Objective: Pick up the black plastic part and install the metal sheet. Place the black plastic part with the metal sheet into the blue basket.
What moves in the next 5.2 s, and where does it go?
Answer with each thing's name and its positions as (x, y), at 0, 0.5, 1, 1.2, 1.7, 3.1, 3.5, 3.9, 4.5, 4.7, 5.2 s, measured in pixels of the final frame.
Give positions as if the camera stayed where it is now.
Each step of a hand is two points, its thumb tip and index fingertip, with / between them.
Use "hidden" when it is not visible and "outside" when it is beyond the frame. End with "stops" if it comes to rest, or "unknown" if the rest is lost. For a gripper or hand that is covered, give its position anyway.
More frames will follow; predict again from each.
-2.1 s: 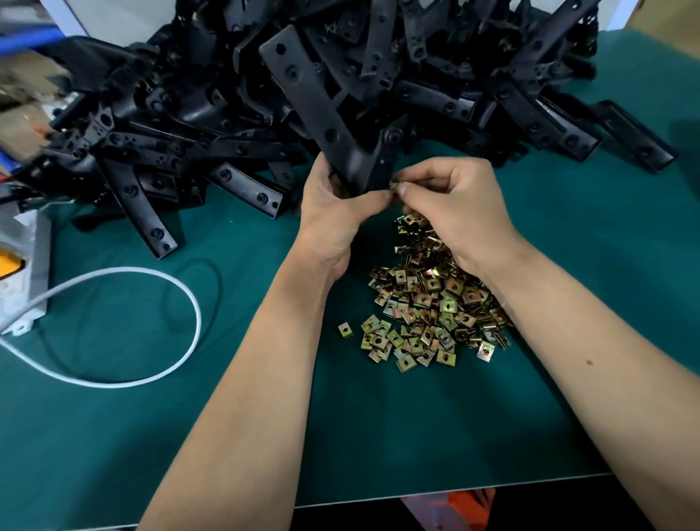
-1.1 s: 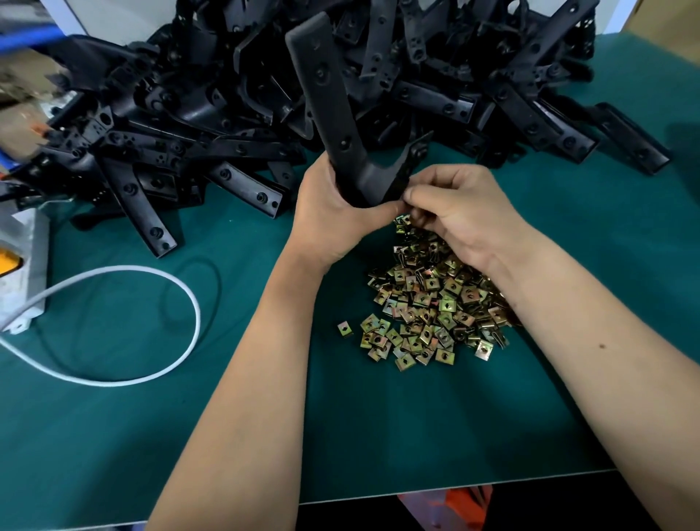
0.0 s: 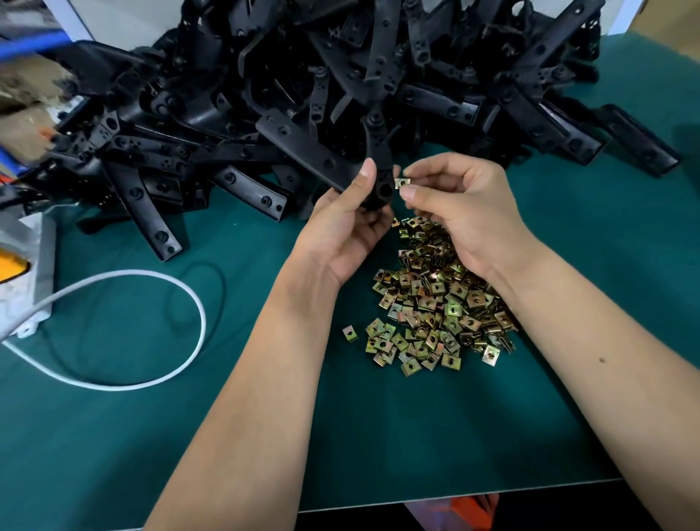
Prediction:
black plastic bracket: (337, 168) (339, 167) (339, 164) (342, 164) (346, 165) (328, 170) (342, 174) (345, 175) (344, 176) (353, 178) (354, 173)
brass metal clip: (401, 183) (404, 180) (408, 178) (407, 180) (407, 183) (388, 186) (403, 199) (404, 202) (402, 208) (409, 212) (410, 215)
brass metal clip: hidden hidden hidden hidden hidden hidden (415, 163) (416, 165) (416, 174) stops
left hand: (374, 167)/(384, 174) (381, 174)/(384, 174) (379, 170)/(389, 171) (380, 173)/(390, 173) (385, 177)/(391, 174) (373, 179)/(374, 178) (390, 192)/(394, 188) (394, 194)/(396, 190) (393, 196)/(396, 197) (401, 200)/(403, 201) (405, 199)/(394, 199)
right hand: (401, 197)/(406, 179) (405, 193)/(408, 179) (404, 192)/(412, 178) (404, 192)/(410, 179) (410, 188)/(414, 175) (406, 194)/(404, 180) (420, 172)/(416, 165) (416, 177)/(413, 171) (416, 182)/(428, 163) (412, 183)/(426, 169) (416, 179)/(422, 168)

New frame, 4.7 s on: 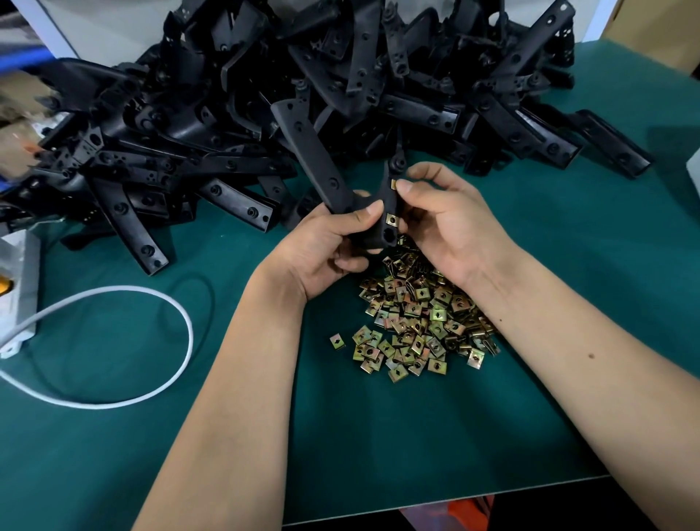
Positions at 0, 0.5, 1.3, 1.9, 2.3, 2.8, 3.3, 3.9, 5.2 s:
black plastic bracket: (336, 188) (337, 183) outside outside hidden hidden hidden hidden hidden
black plastic bracket: hidden hidden hidden hidden hidden (328, 207) (318, 196) (364, 205) (362, 222)
left hand: (383, 208)/(385, 209) (387, 208)/(377, 208) outside outside outside (453, 188)/(451, 182) (314, 211)/(302, 186) (385, 198)/(361, 174) (383, 227)/(385, 220)
right hand: (394, 191)/(407, 178) (398, 187)/(404, 176) outside outside outside (477, 248)/(482, 244) (367, 243)/(374, 242) (402, 199)/(402, 211) (406, 219)/(393, 217)

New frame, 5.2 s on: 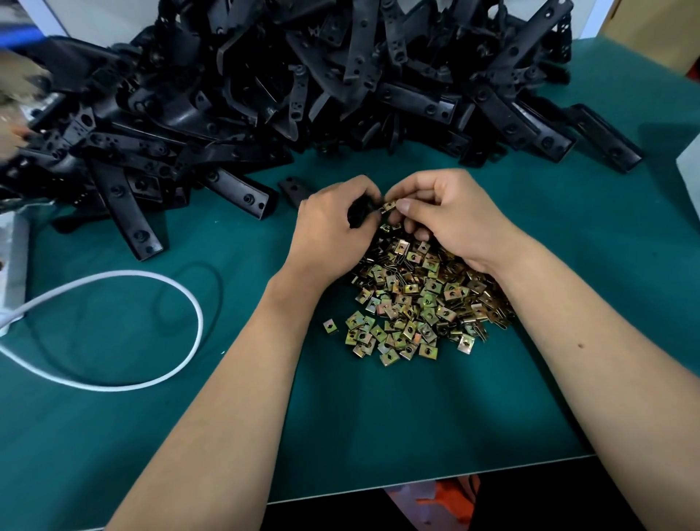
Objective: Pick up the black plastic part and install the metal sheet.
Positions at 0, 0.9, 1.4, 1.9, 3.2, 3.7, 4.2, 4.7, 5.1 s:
black plastic bracket: (357, 208) (331, 186) (355, 200) (354, 199) (364, 197) (366, 191) (367, 191) (354, 191) (343, 193)
brass metal clip: (389, 206) (404, 202) (389, 195) (387, 195) (385, 208) (385, 198) (388, 197) (376, 193) (365, 194)
left hand: (378, 215)/(380, 207) (377, 204)/(320, 142) (403, 240)/(350, 148) (400, 234)/(345, 141) (408, 244)/(359, 138) (406, 221)/(344, 133) (411, 223)/(347, 132) (402, 213)/(330, 137) (388, 209)/(314, 147)
right hand: (401, 208)/(388, 204) (414, 197)/(391, 201) (395, 202)/(388, 187) (393, 201)/(386, 188) (389, 209)/(387, 172) (389, 198)/(384, 166) (388, 201)/(391, 203) (420, 163)/(407, 174) (413, 212)/(406, 199)

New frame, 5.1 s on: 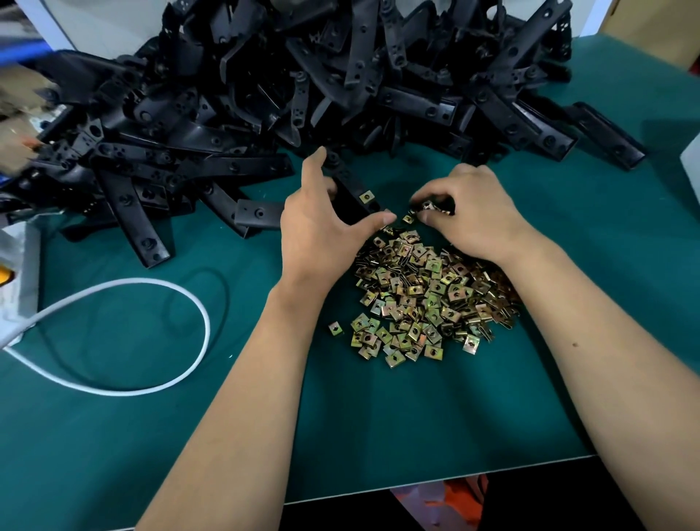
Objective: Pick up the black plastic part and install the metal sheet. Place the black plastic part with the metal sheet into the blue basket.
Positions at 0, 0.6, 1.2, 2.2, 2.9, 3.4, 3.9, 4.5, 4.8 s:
black plastic bracket: (346, 197) (366, 202) (378, 207) (389, 210) (382, 213) (389, 207) (694, 95) outside outside
brass metal clip: (367, 197) (387, 207) (401, 216) (413, 218) (404, 223) (407, 208) hidden hidden hidden
brass metal clip: (427, 205) (397, 182) (407, 177) (406, 179) (400, 188) (394, 178) outside hidden hidden
left hand: (391, 211)/(317, 151) (408, 231)/(355, 149) (416, 244)/(379, 151) (428, 248)/(390, 148) (417, 250)/(386, 148) (429, 229)/(369, 141) outside outside outside
right hand: (415, 214)/(408, 201) (406, 181)/(398, 176) (412, 169)/(405, 183) (406, 172)/(409, 194) (405, 185)/(403, 198) (412, 184)/(418, 218) outside outside outside

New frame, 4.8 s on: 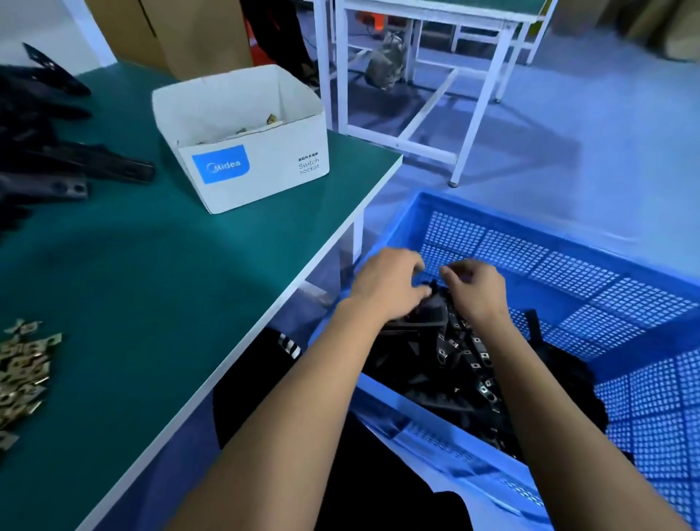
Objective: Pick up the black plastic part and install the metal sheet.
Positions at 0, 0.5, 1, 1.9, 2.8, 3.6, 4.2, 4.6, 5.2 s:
left hand: (428, 286)/(421, 266) (164, 196)/(166, 182) outside outside outside outside outside outside outside
right hand: (441, 269)/(445, 275) (186, 227)/(194, 243) outside outside outside outside outside outside outside

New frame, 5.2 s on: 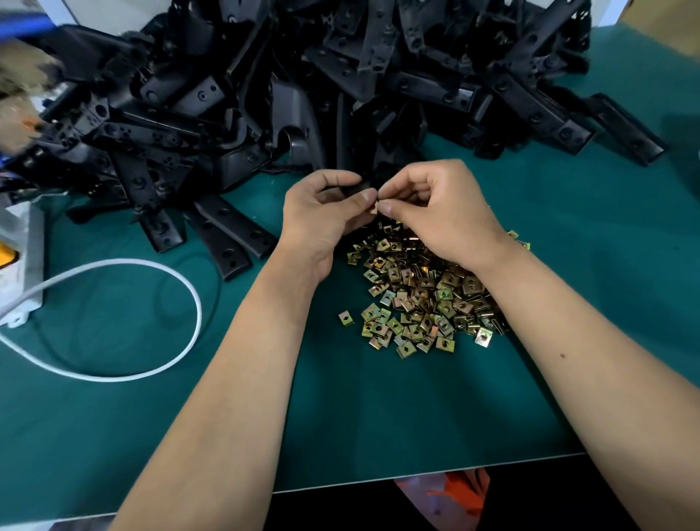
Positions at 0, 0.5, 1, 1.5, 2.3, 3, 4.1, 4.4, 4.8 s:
black plastic bracket: (319, 148) (320, 144) (321, 143) (321, 145) (330, 153) (329, 147) (335, 138) (339, 139) (325, 134)
brass metal clip: (377, 206) (380, 201) (379, 210) (393, 195) (387, 173) (388, 172) (379, 180) (383, 180) (357, 180)
left hand: (371, 200)/(358, 186) (388, 217)/(377, 182) (382, 223)/(379, 182) (358, 180)/(334, 190) (361, 186)/(363, 170) (360, 182)/(364, 165) (361, 187)/(364, 165) (367, 188)/(368, 164) (346, 174)/(354, 164)
right hand: (379, 207)/(380, 199) (388, 198)/(385, 195) (388, 213)/(386, 207) (399, 201)/(391, 188) (394, 180)/(388, 176) (394, 178)/(386, 181) (381, 186)/(382, 194) (385, 184)/(394, 197) (366, 175)/(360, 188)

